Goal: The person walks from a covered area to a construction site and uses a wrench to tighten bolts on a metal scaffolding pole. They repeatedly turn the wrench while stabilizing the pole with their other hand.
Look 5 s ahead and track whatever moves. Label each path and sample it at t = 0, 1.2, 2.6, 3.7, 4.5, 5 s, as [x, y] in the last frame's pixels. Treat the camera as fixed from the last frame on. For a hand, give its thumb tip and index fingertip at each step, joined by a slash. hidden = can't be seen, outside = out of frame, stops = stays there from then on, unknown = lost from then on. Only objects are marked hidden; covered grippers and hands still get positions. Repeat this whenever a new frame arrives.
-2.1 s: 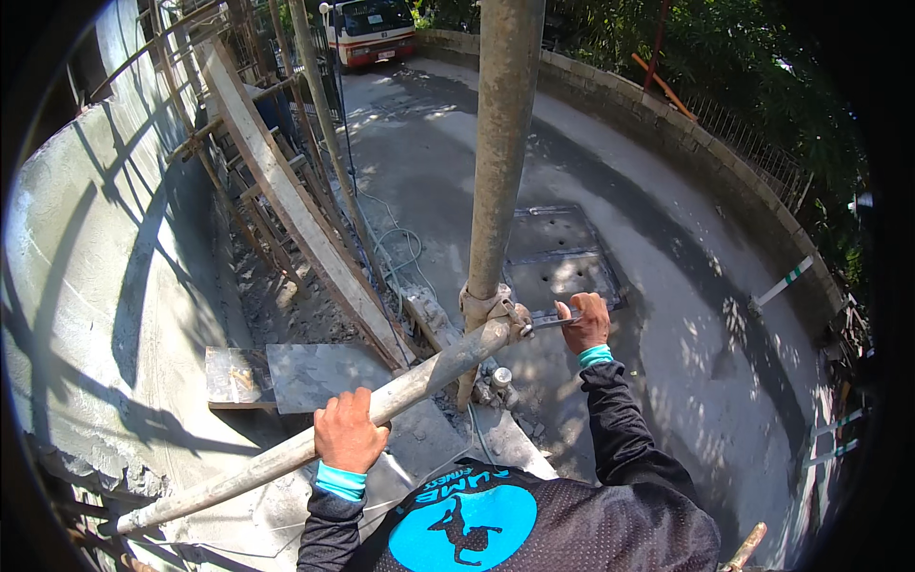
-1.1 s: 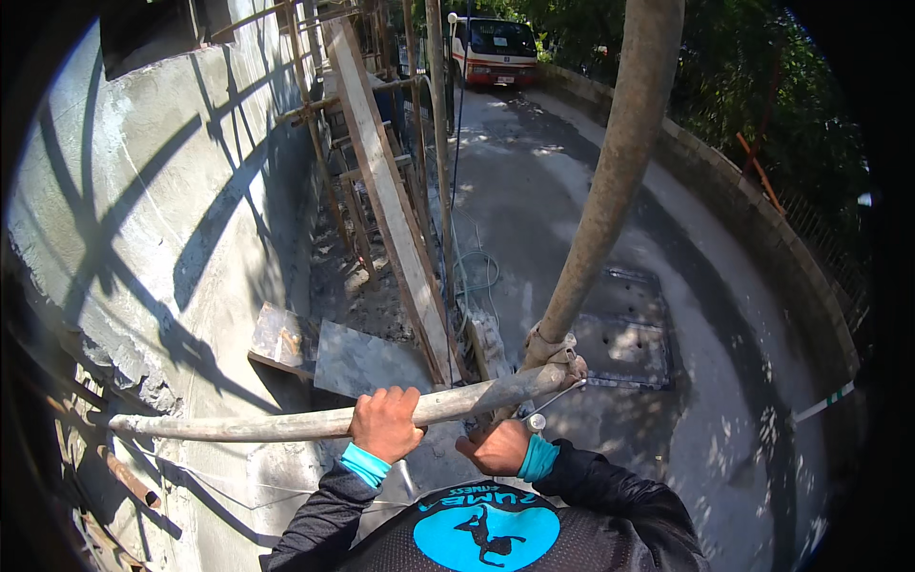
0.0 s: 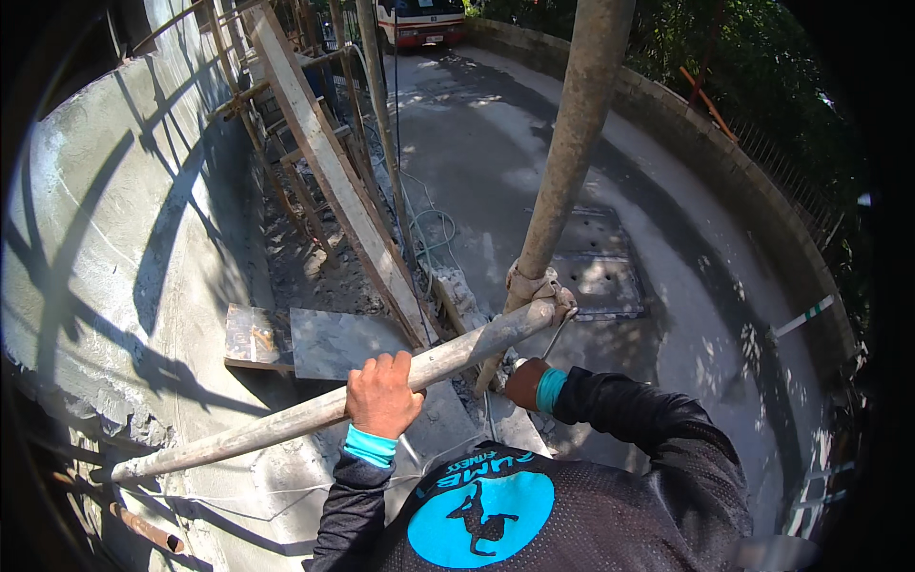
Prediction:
silver metal wrench: [552, 343] [590, 317] [577, 325] [541, 347] [609, 252] [591, 265]
right hand: [522, 395]/[525, 393] [597, 302]/[584, 301] [579, 311]/[560, 309] [514, 349]/[532, 344] [600, 232]/[588, 264] [595, 255]/[574, 277]

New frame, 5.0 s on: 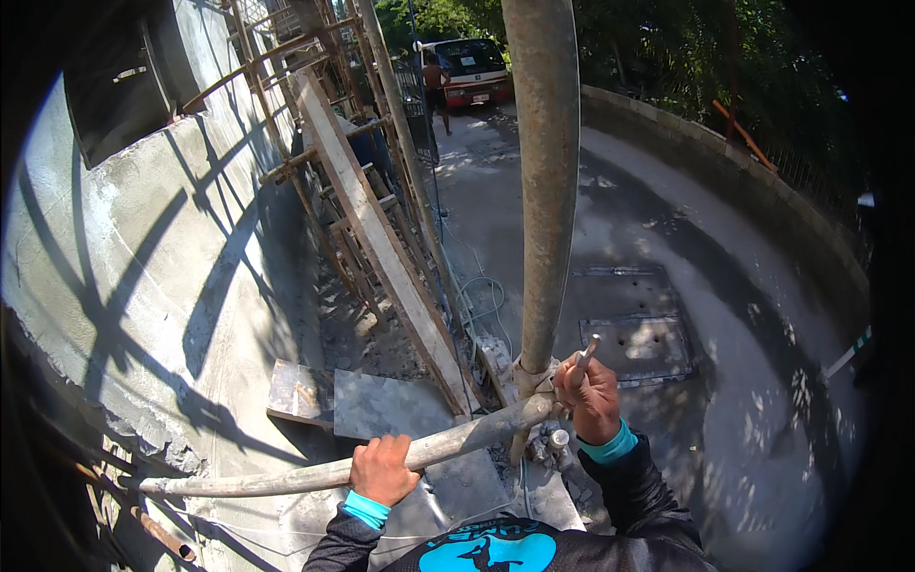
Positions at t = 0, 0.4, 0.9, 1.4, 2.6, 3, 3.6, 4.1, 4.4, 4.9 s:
silver metal wrench: [582, 365] [610, 336] [650, 336] [585, 405] [627, 383] [531, 444] [546, 433] [549, 432] [548, 432] [536, 444]
left hand: [410, 466]/[405, 449] [413, 465]/[407, 453] [416, 464]/[410, 452] [416, 467]/[409, 453] [408, 468]/[405, 448] [417, 468]/[409, 450] [415, 467]/[408, 448] [416, 465]/[408, 448] [412, 466]/[406, 449] [428, 461]/[419, 443]
right hand: [583, 356]/[567, 376] [614, 327]/[586, 353] [630, 336]/[628, 346] [568, 413]/[572, 403] [652, 369]/[629, 379] [500, 464]/[502, 459] [500, 475]/[508, 472] [496, 478]/[503, 475] [488, 483]/[495, 479] [514, 476]/[514, 466]

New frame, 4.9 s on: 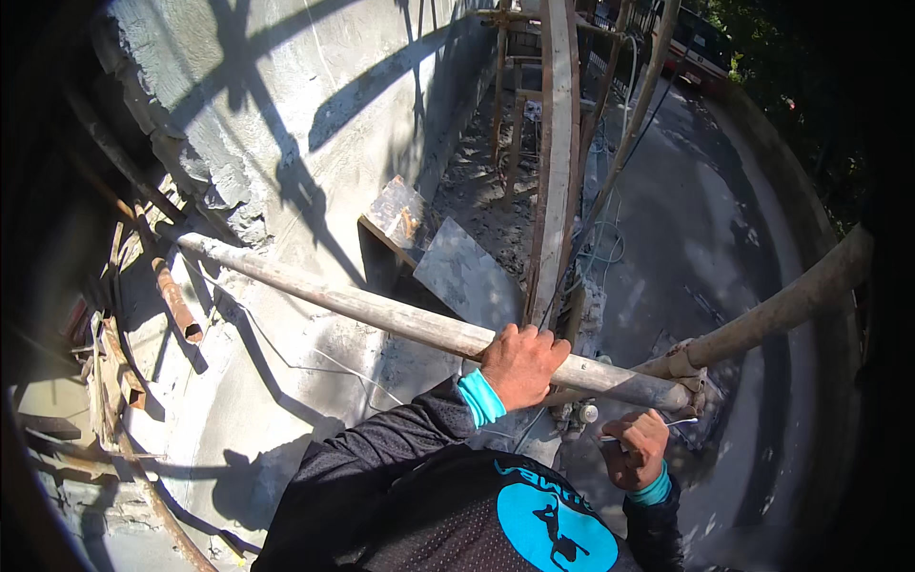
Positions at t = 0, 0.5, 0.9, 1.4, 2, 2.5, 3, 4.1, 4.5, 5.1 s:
silver metal wrench: [650, 428] [713, 424] [643, 427] [649, 427] [646, 427] [711, 425] [661, 423] [697, 421] [701, 395] [711, 375]
left hand: [543, 375]/[551, 354] [542, 374]/[553, 354] [521, 373]/[536, 353] [516, 371]/[532, 350] [514, 371]/[532, 346] [520, 370]/[534, 348] [514, 373]/[534, 348] [539, 389]/[547, 357] [646, 432]/[688, 386] [714, 397]/[724, 365]
right hand: [611, 443]/[618, 434] [743, 415]/[736, 423] [646, 413]/[638, 411] [659, 430]/[628, 433] [641, 439]/[626, 439] [710, 428]/[729, 433] [662, 424]/[636, 428] [713, 417]/[699, 408] [715, 399]/[702, 396] [721, 393]/[701, 376]

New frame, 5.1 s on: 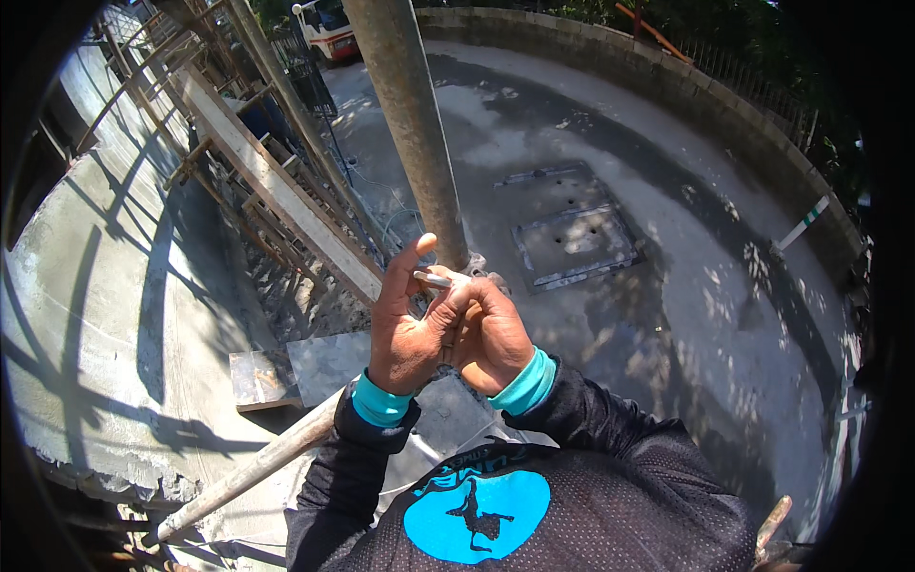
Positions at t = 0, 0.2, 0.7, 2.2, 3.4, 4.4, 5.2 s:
silver metal wrench: [433, 280] [464, 294] [528, 246] [530, 296] [480, 348] [489, 383] [545, 269]
left hand: [454, 290]/[433, 261] [463, 268]/[456, 257] [447, 299]/[409, 250] [415, 378]/[395, 348] stops
right hand: [466, 276]/[430, 290] [482, 286]/[460, 293] [508, 262]/[496, 280] [549, 279]/[548, 283] [450, 400]/[453, 391] [464, 393]/[482, 378] [590, 217]/[574, 232]

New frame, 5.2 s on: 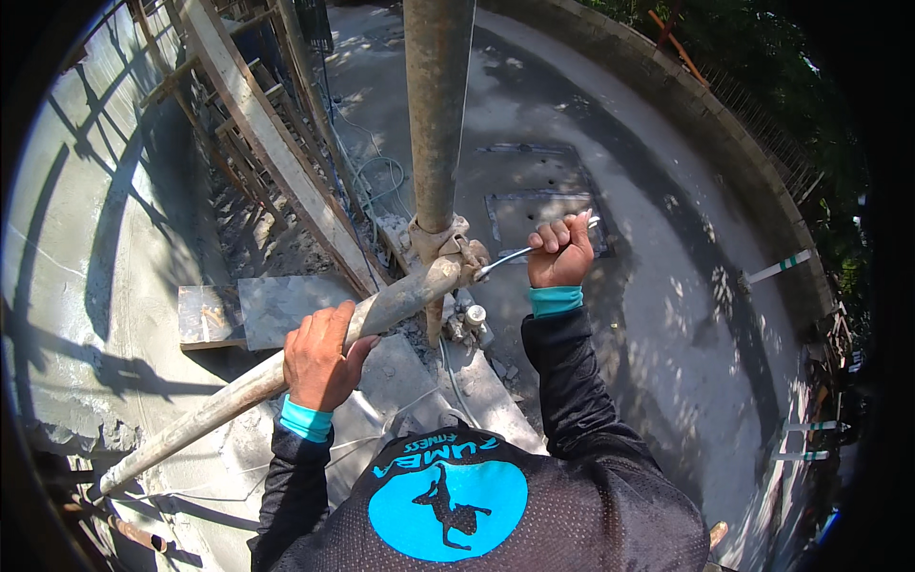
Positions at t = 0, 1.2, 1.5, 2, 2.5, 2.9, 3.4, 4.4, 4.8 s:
silver metal wrench: [532, 249] [474, 253] [537, 251] [545, 251] [528, 258] [547, 243] [541, 246] [525, 236] [528, 242]
left hand: [372, 343]/[351, 304] [374, 345]/[352, 307] [375, 347]/[354, 306] [376, 345]/[358, 302] [372, 355]/[357, 305] [377, 361]/[360, 307] [377, 364]/[357, 308] [287, 340]/[299, 224] [356, 373]/[343, 311]
right hand: [591, 205]/[572, 217] [444, 258]/[459, 255] [582, 206]/[575, 223] [590, 214]/[584, 231] [559, 232]/[563, 237] [599, 176]/[625, 170] [600, 159]/[600, 143] [584, 149]/[583, 134] [533, 224]/[572, 201]

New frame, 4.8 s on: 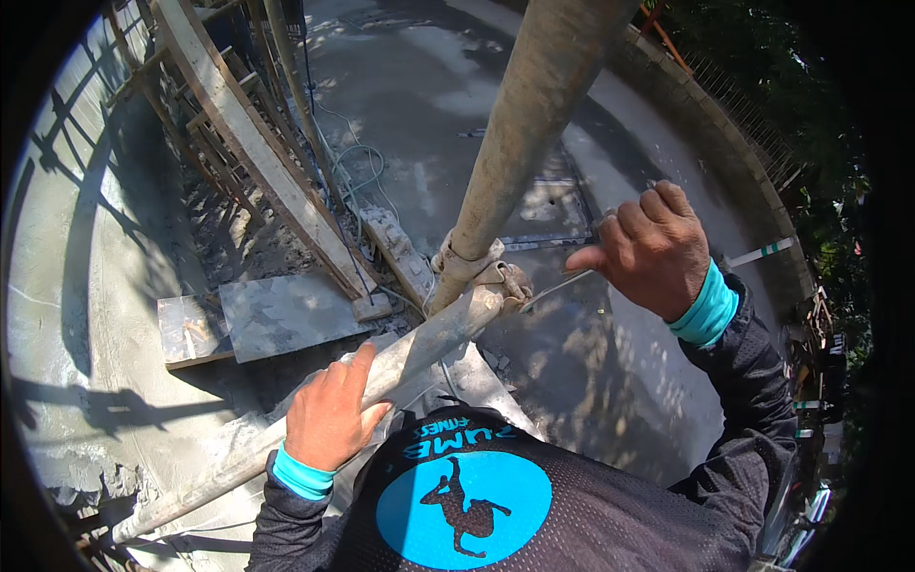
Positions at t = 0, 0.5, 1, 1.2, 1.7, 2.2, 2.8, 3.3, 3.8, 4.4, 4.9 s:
silver metal wrench: [579, 277] [592, 292] [540, 299] [548, 292] [549, 307] [551, 289] [523, 315] [538, 299] [566, 297] [574, 283] [577, 282]
right hand: [586, 259]/[625, 235] [603, 287]/[624, 279] [524, 281]/[539, 291] [538, 280]/[561, 290] [555, 314]/[570, 315] [553, 296]/[583, 289] [532, 304]/[543, 306] [538, 302]/[545, 308] [571, 306]/[601, 297] [573, 285]/[611, 267] [573, 284]/[613, 259]

